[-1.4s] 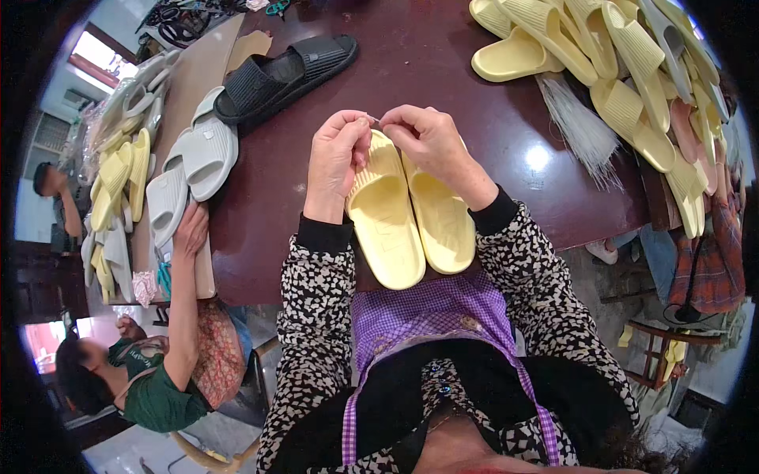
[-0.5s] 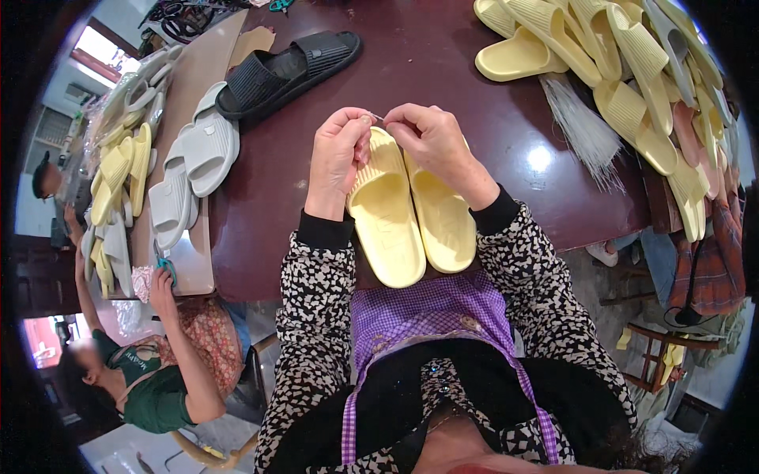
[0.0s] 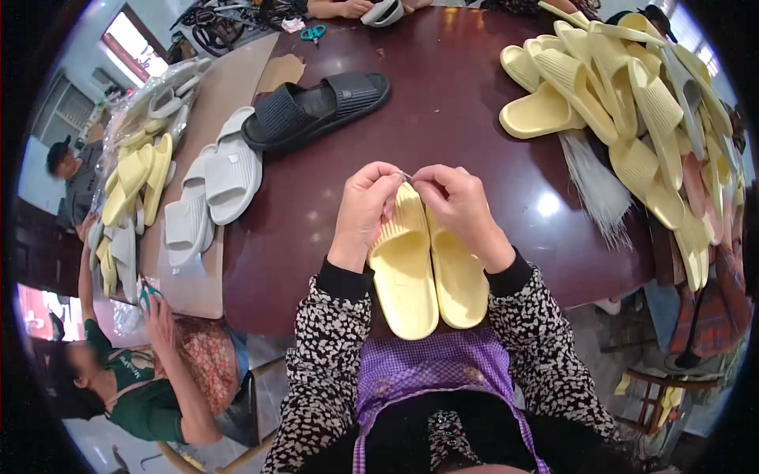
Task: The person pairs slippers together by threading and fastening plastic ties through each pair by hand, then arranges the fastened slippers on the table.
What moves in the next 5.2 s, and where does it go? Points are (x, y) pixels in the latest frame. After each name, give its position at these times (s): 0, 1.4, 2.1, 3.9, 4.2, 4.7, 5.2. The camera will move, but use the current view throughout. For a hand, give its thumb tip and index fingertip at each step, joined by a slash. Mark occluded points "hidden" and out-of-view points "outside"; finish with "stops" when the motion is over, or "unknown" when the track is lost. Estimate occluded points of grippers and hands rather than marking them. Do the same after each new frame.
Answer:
thin clear plastic tie: (407, 177) (400, 192) (404, 174) (428, 172) stops
left hand: (395, 171)/(399, 171) (392, 195)/(396, 194) (397, 175)/(400, 173) (347, 157)/(346, 150) (352, 157)/(352, 148) (352, 158)/(352, 149) (345, 157)/(347, 148)
right hand: (422, 179)/(419, 173) (413, 194)/(411, 195) (416, 175)/(414, 171) (455, 263)/(431, 262) (655, 247)/(642, 245) (292, 374)/(286, 363) (451, 278)/(448, 261)

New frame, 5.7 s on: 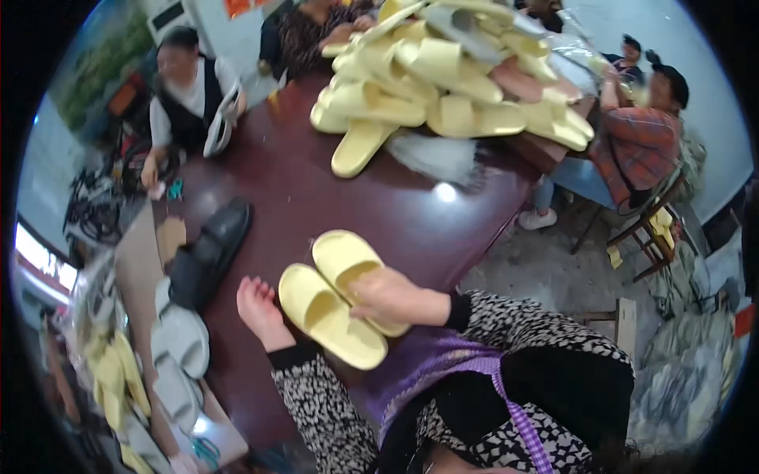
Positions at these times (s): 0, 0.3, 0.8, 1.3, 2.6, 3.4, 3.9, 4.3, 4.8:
pair of yellow slippers: (344, 296) (335, 294) (347, 290) (343, 288) (344, 289) (346, 286) (340, 272) (382, 251) (394, 239)
thin clear plastic tie: (290, 252) (285, 255) (298, 259) (295, 255) (293, 255) (294, 252) (309, 253) (323, 254) (331, 237)
left hand: (252, 282)/(247, 275) (249, 279)/(245, 273) (261, 279)/(257, 275) (263, 276)/(261, 272) (265, 275)/(262, 272) (266, 271)/(263, 267) (259, 275)/(254, 270) (256, 273)/(257, 269) (261, 271)/(262, 269)
right hand: (355, 312)/(361, 297) (331, 302)/(340, 289) (343, 288)/(356, 279) (345, 288)/(355, 279) (347, 289)/(355, 280) (346, 285)/(358, 275) (343, 274)/(352, 269) (380, 250)/(387, 246) (400, 235)/(404, 231)

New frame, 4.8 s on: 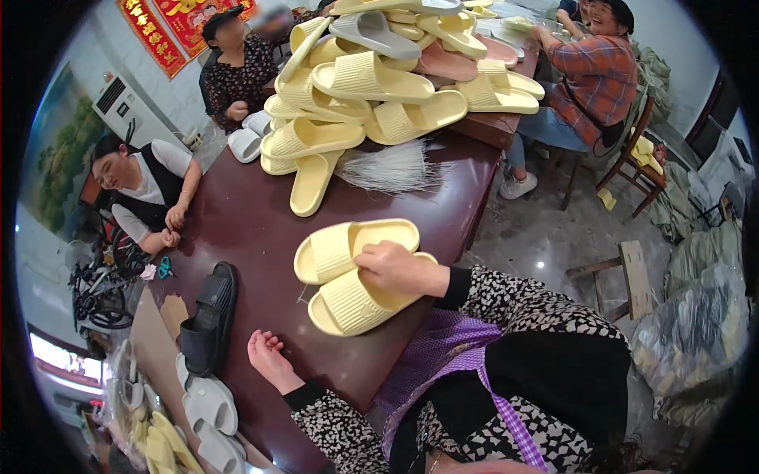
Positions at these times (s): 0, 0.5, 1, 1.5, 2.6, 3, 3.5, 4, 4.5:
pair of yellow slippers: (362, 276) (426, 133) (474, 101) (460, 80) (471, 71) (480, 67) (465, 73) (466, 83) (466, 83)
light gray slipper: (211, 405) (211, 405) (211, 405) (211, 405) (211, 405) (211, 405) (211, 405) (217, 378) (231, 421)
light gray slipper: (187, 372) (187, 372) (187, 372) (187, 372) (187, 372) (187, 372) (187, 372) (193, 349) (180, 375)
left hand: (257, 333)/(258, 330) (259, 335)/(258, 330) (261, 335)/(261, 331) (262, 341)/(262, 337) (266, 349)/(267, 346) (268, 331)/(269, 328) (249, 365)/(250, 362) (228, 393)/(227, 389) (265, 445)/(258, 440)
right hand: (366, 271)/(368, 266) (451, 127)/(449, 123) (484, 92)/(483, 87) (467, 70)/(465, 68) (470, 59)/(466, 52) (484, 67)/(478, 58) (471, 87)/(464, 69) (387, 212)/(370, 201) (369, 256)/(354, 251)

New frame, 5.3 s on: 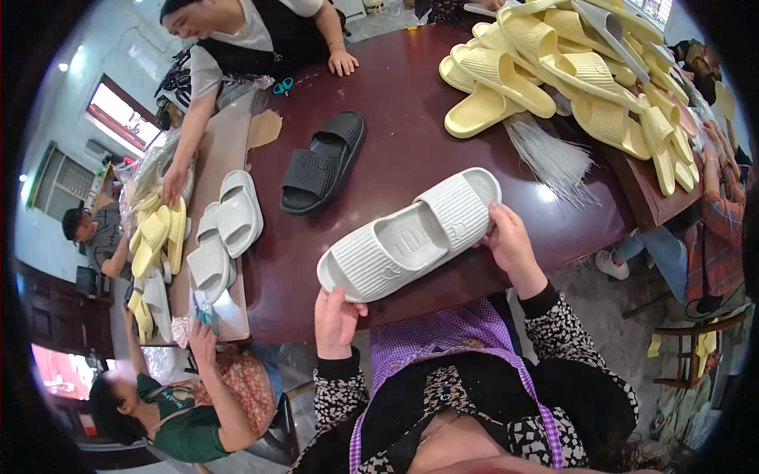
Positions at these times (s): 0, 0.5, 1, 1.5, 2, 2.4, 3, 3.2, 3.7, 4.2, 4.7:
light gray slipper: (377, 257) (361, 256) (362, 248) (372, 247) (367, 246) (364, 244) (360, 226) stops
light gray slipper: (448, 216) (479, 203) (405, 207) stops
thin clear plastic tie: hidden hidden hidden hidden hidden (561, 150) (558, 236) (545, 235) (513, 237) (502, 287) (431, 268)
left hand: (342, 287)/(346, 270) (298, 276)/(305, 266) (301, 207)/(303, 194) (349, 234)/(339, 216) (339, 237)/(331, 223) (336, 235)/(328, 223) (329, 226)/(320, 212) (364, 221)/(357, 201) (500, 273)/(508, 265) (475, 284)/(479, 282) (402, 278)/(402, 276)
right hand: (493, 205)/(479, 208) (536, 198)/(524, 202) (463, 164)/(457, 157) (565, 146)/(565, 137) (571, 150)/(567, 147) (569, 171)/(568, 169) (569, 248)/(570, 244) (554, 270)/(552, 264) (515, 308)/(512, 301) (538, 310)/(545, 303) (574, 257)/(577, 246)

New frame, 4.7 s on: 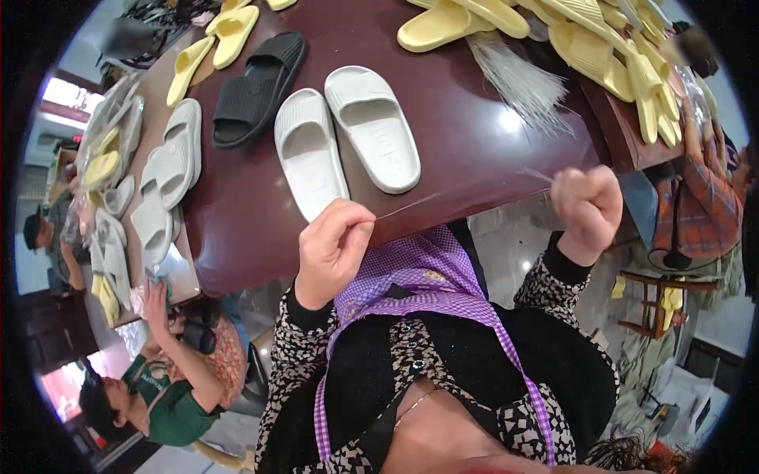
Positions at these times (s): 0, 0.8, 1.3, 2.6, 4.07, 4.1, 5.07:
light gray slipper: (311, 154) (311, 154) (311, 154) (322, 168) (363, 217) stops
light gray slipper: (372, 129) (377, 135) (375, 124) (418, 126) (435, 186) (434, 188) (430, 208)
thin clear plastic tie: (403, 209) (332, 239) (365, 205) (344, 158) (334, 120) (336, 121) (346, 134)
left hand: (368, 223)/(368, 220) (330, 255)/(325, 265) (359, 218)/(353, 226) (338, 166)/(334, 166) (335, 129)/(338, 122) (337, 130)/(341, 124) (334, 136)/(342, 134)
right hand: (575, 205)/(579, 192) (399, 147)/(386, 136) (384, 186)/(368, 178) (359, 70)/(366, 66) (341, 121)/(337, 121) (343, 122)/(338, 122) (361, 138)/(359, 134)

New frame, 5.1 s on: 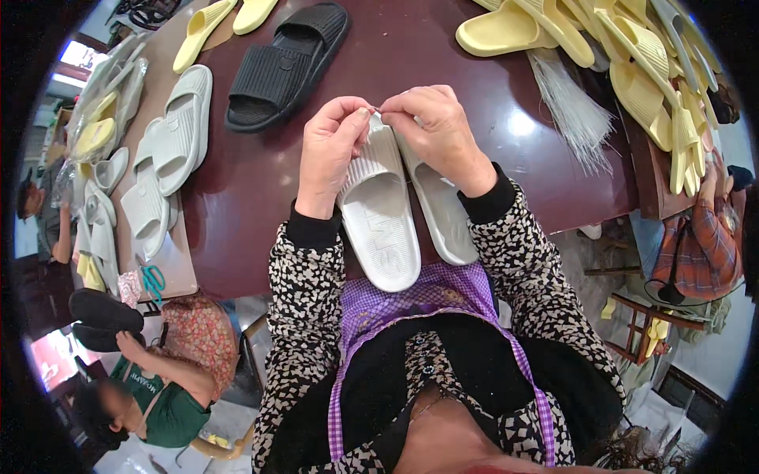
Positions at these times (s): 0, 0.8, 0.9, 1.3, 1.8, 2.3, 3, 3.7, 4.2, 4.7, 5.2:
light gray slipper: (378, 204) (387, 208) (386, 209) (387, 208) (390, 209) (392, 210) (394, 187) (467, 162) (635, 116) (633, 118) (618, 133)
light gray slipper: (441, 199) (449, 205) (449, 206) (450, 206) (453, 207) (458, 209) (450, 146) (512, 119) (676, 136) (668, 141) (661, 145)
left hand: (363, 110)/(371, 109) (368, 110)/(377, 111) (368, 111)/(377, 111) (371, 112)/(378, 111) (378, 117)/(383, 115) (377, 115)/(383, 112) (320, 95)/(322, 91) (313, 86)/(318, 82) (306, 106)/(309, 105) (315, 122)/(317, 120) (311, 117)/(313, 115)
right hand: (393, 116)/(391, 112) (397, 118)/(396, 116) (397, 118)/(396, 116) (399, 118)/(398, 117) (401, 120)/(400, 121) (407, 115)/(407, 111) (423, 186)/(432, 174) (496, 142)/(502, 142) (664, 129)/(662, 134) (651, 126)/(657, 129) (624, 132)/(653, 138)

